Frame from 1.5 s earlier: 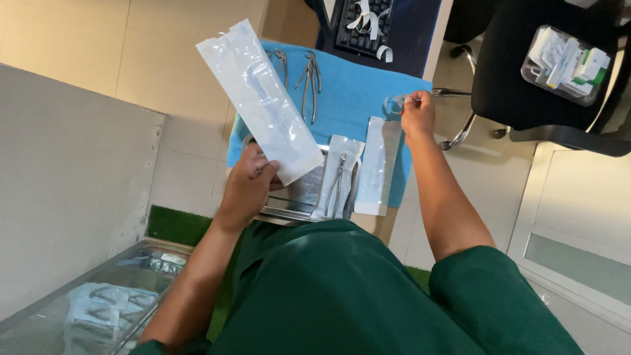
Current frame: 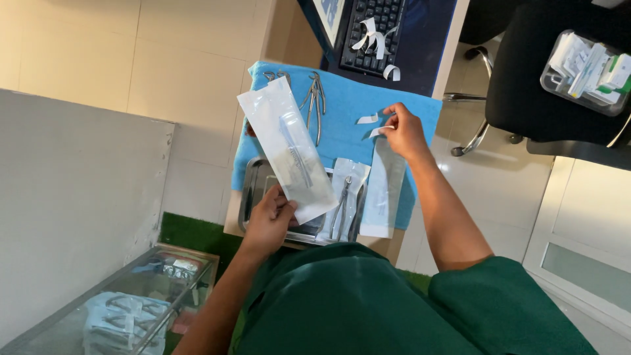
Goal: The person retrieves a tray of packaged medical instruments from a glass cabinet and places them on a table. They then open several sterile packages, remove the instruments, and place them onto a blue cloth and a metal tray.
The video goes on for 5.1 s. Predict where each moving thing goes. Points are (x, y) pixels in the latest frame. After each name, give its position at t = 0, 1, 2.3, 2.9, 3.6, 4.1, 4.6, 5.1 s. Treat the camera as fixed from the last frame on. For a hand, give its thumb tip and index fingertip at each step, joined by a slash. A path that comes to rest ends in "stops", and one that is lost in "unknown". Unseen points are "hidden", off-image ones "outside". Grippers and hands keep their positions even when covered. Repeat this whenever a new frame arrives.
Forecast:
white sterilization pouch: (287, 150) (300, 159) (385, 146) (418, 139) (401, 129) (407, 128) (400, 127) (408, 129)
white paper backing strip: (378, 129) (383, 44) hidden hidden hidden hidden hidden hidden
left hand: (294, 204)/(294, 189) (303, 212)/(303, 199) (367, 221)/(375, 195) (371, 220)/(383, 184) (364, 199)/(378, 168) (374, 220)/(381, 164) (372, 205)/(375, 156) (377, 209)/(384, 163)
right hand: (383, 130)/(388, 116) (392, 41)/(403, 12) (394, 244)/(390, 232) (397, 231)/(400, 228) (414, 221)/(418, 215) (409, 215)/(411, 213) (418, 214)/(422, 204) (425, 208)/(431, 210)

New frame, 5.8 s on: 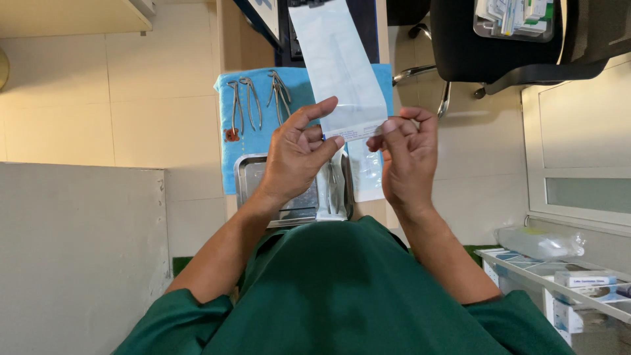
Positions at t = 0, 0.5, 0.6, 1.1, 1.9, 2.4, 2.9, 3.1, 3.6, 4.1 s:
white sterilization pouch: (338, 69) (335, 83) (334, 84) (317, 146) (268, 175) (263, 167) (267, 166) (270, 167) (277, 161) (284, 160)
left hand: (340, 140)/(335, 101) (336, 149)/(333, 108) (335, 155)/(333, 114) (310, 208)/(320, 167) (265, 154)/(257, 138) (263, 147)/(260, 133) (268, 145)/(264, 130) (271, 144)/(269, 129) (281, 138)/(278, 123) (285, 134)/(281, 116)
right hand: (384, 127)/(402, 113) (378, 135)/(383, 116) (374, 140)/(383, 118) (341, 182)/(344, 153) (267, 136)/(262, 120) (265, 129)/(264, 119) (269, 129)/(268, 118) (274, 127)/(273, 120) (286, 122)/(286, 110) (298, 120)/(293, 114)

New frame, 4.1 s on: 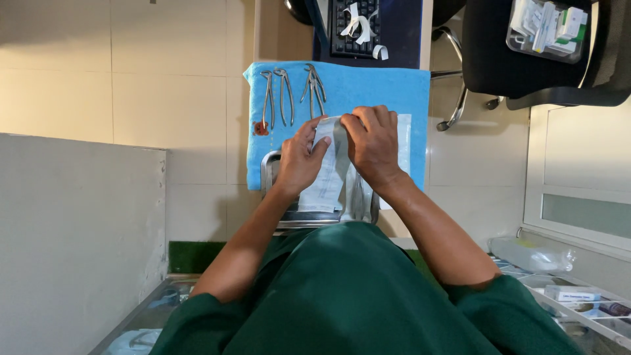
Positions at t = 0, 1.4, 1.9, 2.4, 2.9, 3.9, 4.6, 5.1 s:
white sterilization pouch: (326, 166) (305, 168) (297, 160) (295, 162) (292, 168) (339, 173) (362, 178) (362, 169)
steel dental forceps: (315, 92) (315, 92) (323, 102) (328, 107) (339, 106) (367, 99) (385, 117) (371, 151)
left hand: (328, 138)/(326, 119) (296, 120)/(327, 134) (272, 113)/(316, 119) (268, 117)/(312, 120) (264, 121)/(311, 123) (325, 119)/(368, 128) (365, 103)/(404, 123) (366, 97)/(403, 113)
right hand: (348, 126)/(344, 120) (314, 119)/(316, 121) (318, 88)/(326, 83) (320, 91)/(330, 83) (341, 87)/(345, 83) (372, 70)/(383, 50) (391, 85)/(399, 68) (407, 89)/(391, 104)

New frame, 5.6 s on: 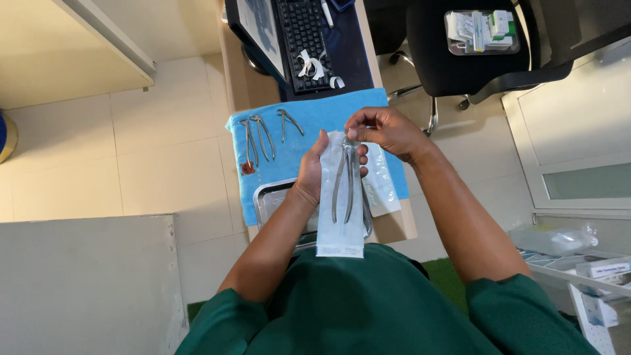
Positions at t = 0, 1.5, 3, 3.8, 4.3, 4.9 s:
white sterilization pouch: (341, 194) (349, 152) (322, 200) (330, 226) stops
white sterilization pouch: (381, 177) (381, 177) (373, 167) (380, 146) (335, 112) (345, 114)
steel dental forceps: (345, 179) (348, 164) (326, 203) (331, 219) stops
left hand: (320, 128)/(356, 139) (349, 176)/(351, 175) (326, 204)/(307, 214) (328, 178)/(318, 178) (352, 162)/(349, 155) (349, 165)/(346, 157)
right hand: (349, 134)/(348, 131) (361, 123)/(365, 98) (378, 183)/(395, 170) (392, 161)/(394, 159) (374, 161)/(380, 151) (362, 181)/(360, 177)

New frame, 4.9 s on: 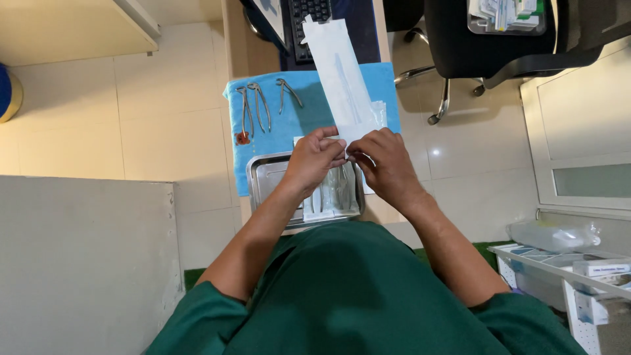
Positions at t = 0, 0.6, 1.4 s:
white sterilization pouch: (342, 84) (372, 78) (353, 83)

